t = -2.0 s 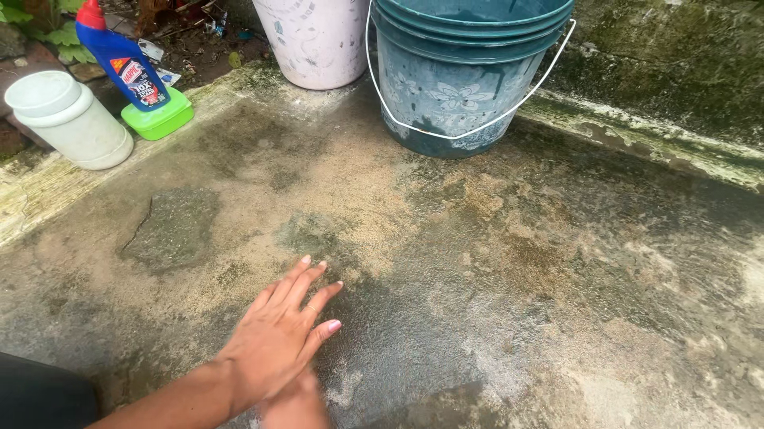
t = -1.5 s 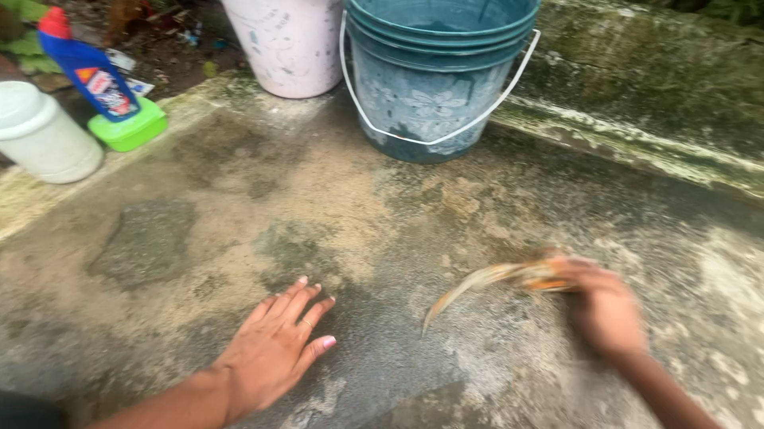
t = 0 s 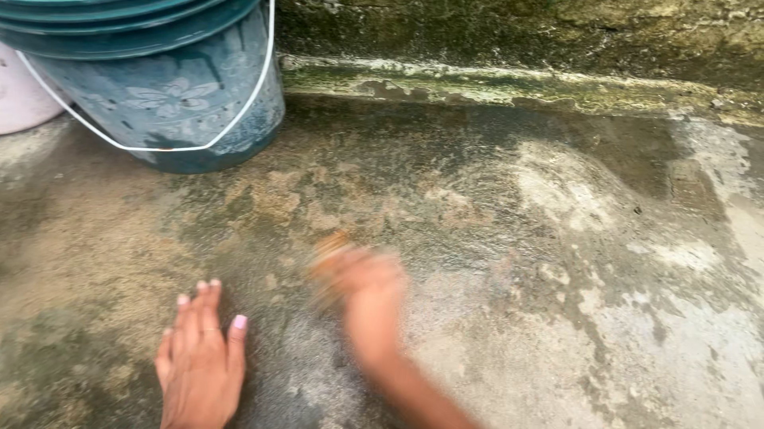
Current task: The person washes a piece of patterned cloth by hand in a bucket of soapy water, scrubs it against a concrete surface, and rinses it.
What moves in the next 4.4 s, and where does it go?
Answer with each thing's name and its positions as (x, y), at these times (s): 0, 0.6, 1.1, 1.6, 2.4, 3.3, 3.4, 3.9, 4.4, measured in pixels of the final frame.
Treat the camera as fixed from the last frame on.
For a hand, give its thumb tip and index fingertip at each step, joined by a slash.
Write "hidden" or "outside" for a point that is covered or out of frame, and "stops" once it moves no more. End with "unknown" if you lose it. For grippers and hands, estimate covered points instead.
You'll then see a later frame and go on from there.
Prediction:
orange and beige patterned cloth: (330, 262) (507, 215) (297, 215) (529, 179) (307, 189) (237, 302) (147, 383) outside outside
left hand: (237, 319)/(210, 281) (300, 274)/(266, 232) (308, 272)/(276, 237) (304, 266)/(279, 241) (306, 268)/(279, 244) (157, 416)/(157, 321) outside/(50, 396) outside outside
right hand: (351, 268)/(328, 275) (548, 225)/(537, 209) (315, 236)/(294, 227) (565, 197)/(547, 174) (324, 188)/(310, 194) (258, 349)/(226, 326) (186, 393)/(155, 376) outside outside

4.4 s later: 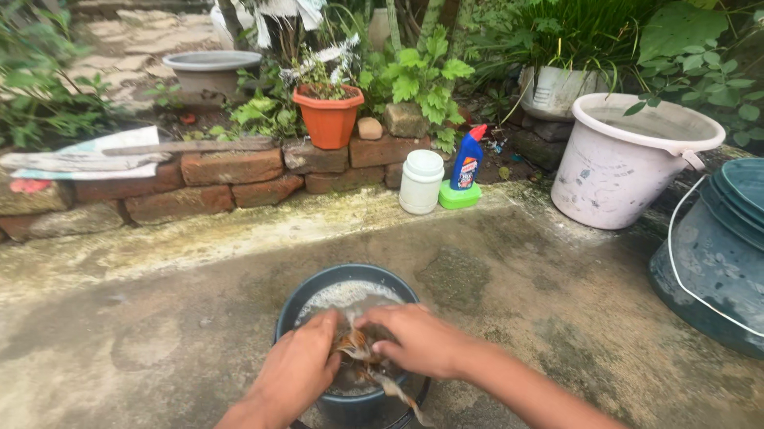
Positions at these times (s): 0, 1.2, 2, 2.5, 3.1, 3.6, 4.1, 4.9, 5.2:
orange and beige patterned cloth: (358, 352) (448, 401) outside outside outside outside outside outside outside
small dark blue wash bucket: (351, 340) (407, 366) outside outside stops
left hand: (338, 355)/(336, 319) (426, 408)/(419, 403) outside outside outside outside outside outside outside
right hand: (374, 348)/(362, 329) outside/(517, 414) outside outside outside outside outside outside outside

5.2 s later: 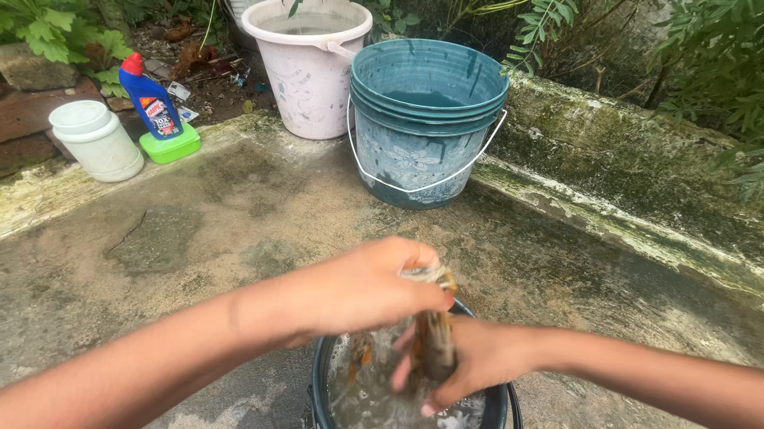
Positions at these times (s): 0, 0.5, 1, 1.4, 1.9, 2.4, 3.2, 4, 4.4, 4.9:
orange and beige patterned cloth: (433, 324) (439, 313) (407, 375) (409, 377) (412, 379) (402, 382) (404, 382) (451, 311) (406, 369) (416, 344)
left hand: (442, 301)/(435, 307) (392, 354)/(372, 343) (382, 402)/(385, 361) (370, 408)/(376, 387) (357, 415)/(366, 393) outside/(373, 410) (367, 421)/(369, 403) (428, 397)/(417, 391) (393, 393)/(388, 331) (424, 377)/(416, 293)
right hand: (432, 411)/(404, 373) (438, 349)/(434, 333) (427, 410)/(428, 387) (436, 394)/(424, 387) (422, 377)/(381, 365) (430, 388)/(407, 380) (445, 388)/(421, 389) (493, 264)/(464, 272) (465, 405)/(430, 368) (419, 373)/(398, 296)

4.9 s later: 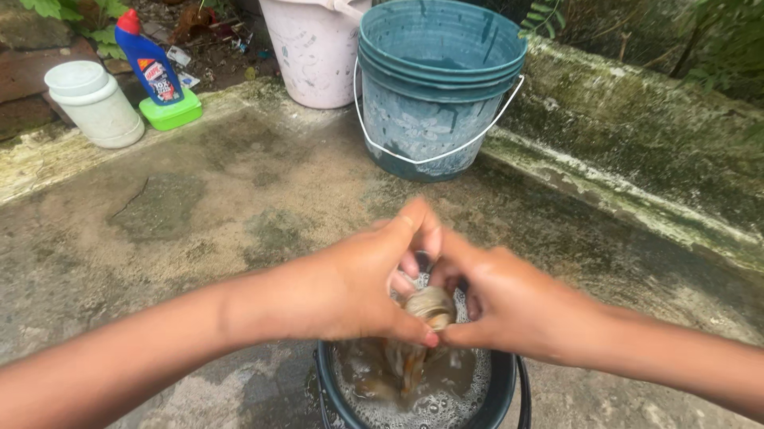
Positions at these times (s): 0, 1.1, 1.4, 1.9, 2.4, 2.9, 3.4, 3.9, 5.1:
orange and beige patterned cloth: (427, 316) (399, 367) (401, 338) (430, 300) (437, 323) (423, 303) (411, 321) (440, 316) (413, 354)
left hand: (436, 348)/(429, 262) (369, 321)/(397, 288) (381, 323)/(390, 294) (444, 377)/(462, 327) (402, 346)/(402, 294) (447, 314)/(446, 250) (387, 364)/(372, 303) (459, 394)/(460, 349) (441, 378)/(432, 376)
right hand: (430, 345)/(408, 266) (420, 360)/(389, 358) (428, 358)/(401, 354) (474, 272)/(431, 264) (494, 356)/(463, 292) (402, 378)/(379, 329) (430, 360)/(414, 320) (448, 343)/(429, 312) (449, 333)/(439, 312)

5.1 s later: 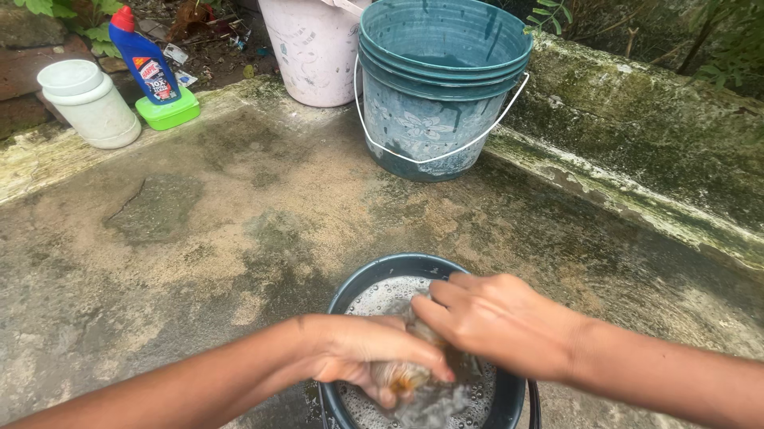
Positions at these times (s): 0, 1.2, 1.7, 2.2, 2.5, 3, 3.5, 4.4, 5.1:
orange and beige patterned cloth: (415, 355) (423, 344) (450, 297) (548, 224) (596, 246) (646, 259) (645, 254) outside outside
left hand: (444, 379)/(434, 378) (436, 382)/(407, 380) (432, 304)/(424, 280) (593, 223)/(563, 188) (610, 237)/(600, 221) (711, 241)/(672, 214) (599, 234)/(569, 218) outside outside
right hand: (452, 334)/(441, 313) (457, 320)/(452, 300) (467, 322)/(453, 296) (609, 219)/(574, 225) outside/(758, 181) (679, 298)/(663, 260) outside outside outside

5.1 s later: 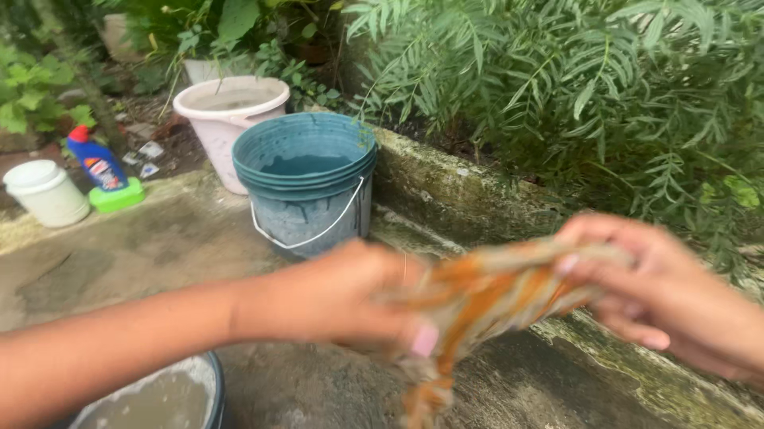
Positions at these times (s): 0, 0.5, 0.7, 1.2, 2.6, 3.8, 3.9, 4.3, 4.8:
orange and beige patterned cloth: (477, 298) (443, 322) (435, 366) (473, 337) (488, 306) (472, 371) (472, 371) (440, 360) (362, 324)
left hand: (415, 334)/(408, 313) (368, 315)/(372, 324) (372, 348)/(376, 339) (394, 291)/(396, 292) (418, 306)/(409, 280) (393, 378)/(403, 332) (385, 388)/(396, 342) (353, 384)/(358, 347) (352, 384)/(361, 341)
right hand: (558, 268)/(557, 270) (550, 278)/(519, 284) (523, 342)/(512, 339) (569, 337)/(558, 328) (580, 313)/(579, 281) outside/(557, 369) (508, 413)/(541, 369) (434, 345)/(454, 331) (378, 348)/(367, 334)

